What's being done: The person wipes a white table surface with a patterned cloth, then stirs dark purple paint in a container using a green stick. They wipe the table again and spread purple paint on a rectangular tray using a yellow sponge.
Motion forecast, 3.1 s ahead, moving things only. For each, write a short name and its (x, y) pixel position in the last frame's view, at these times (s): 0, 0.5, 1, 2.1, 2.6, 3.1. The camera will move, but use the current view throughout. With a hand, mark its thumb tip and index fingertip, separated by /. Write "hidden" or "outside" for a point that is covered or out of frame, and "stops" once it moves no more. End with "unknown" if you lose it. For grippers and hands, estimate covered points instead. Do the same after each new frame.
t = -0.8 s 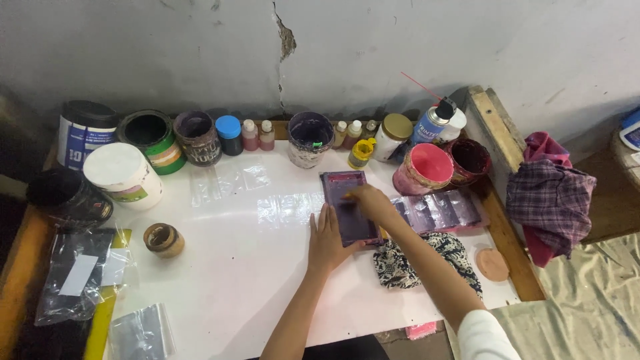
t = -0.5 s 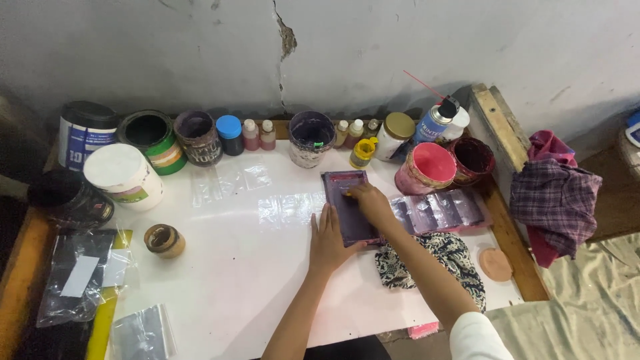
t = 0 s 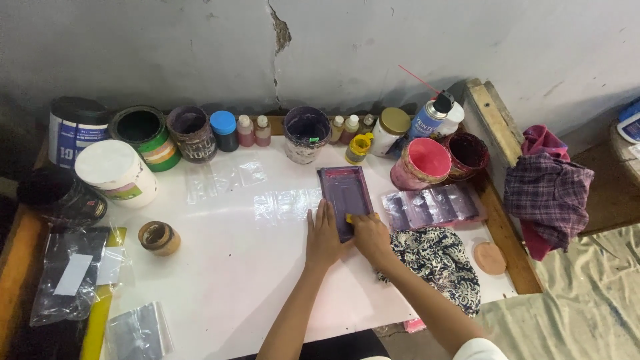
yellow sponge: (350, 218) (349, 189) (339, 193) (346, 223) (343, 215) (340, 207)
left hand: (362, 239)/(331, 204) (364, 240)/(330, 203) (366, 240)/(330, 203) (346, 241)/(329, 186) (342, 233)/(331, 188) (346, 242)/(328, 186)
right hand: (355, 227)/(354, 222) (345, 193)/(348, 193) (342, 193)/(336, 190) (356, 226)/(346, 224) (347, 181)/(341, 180) (349, 211)/(337, 203)

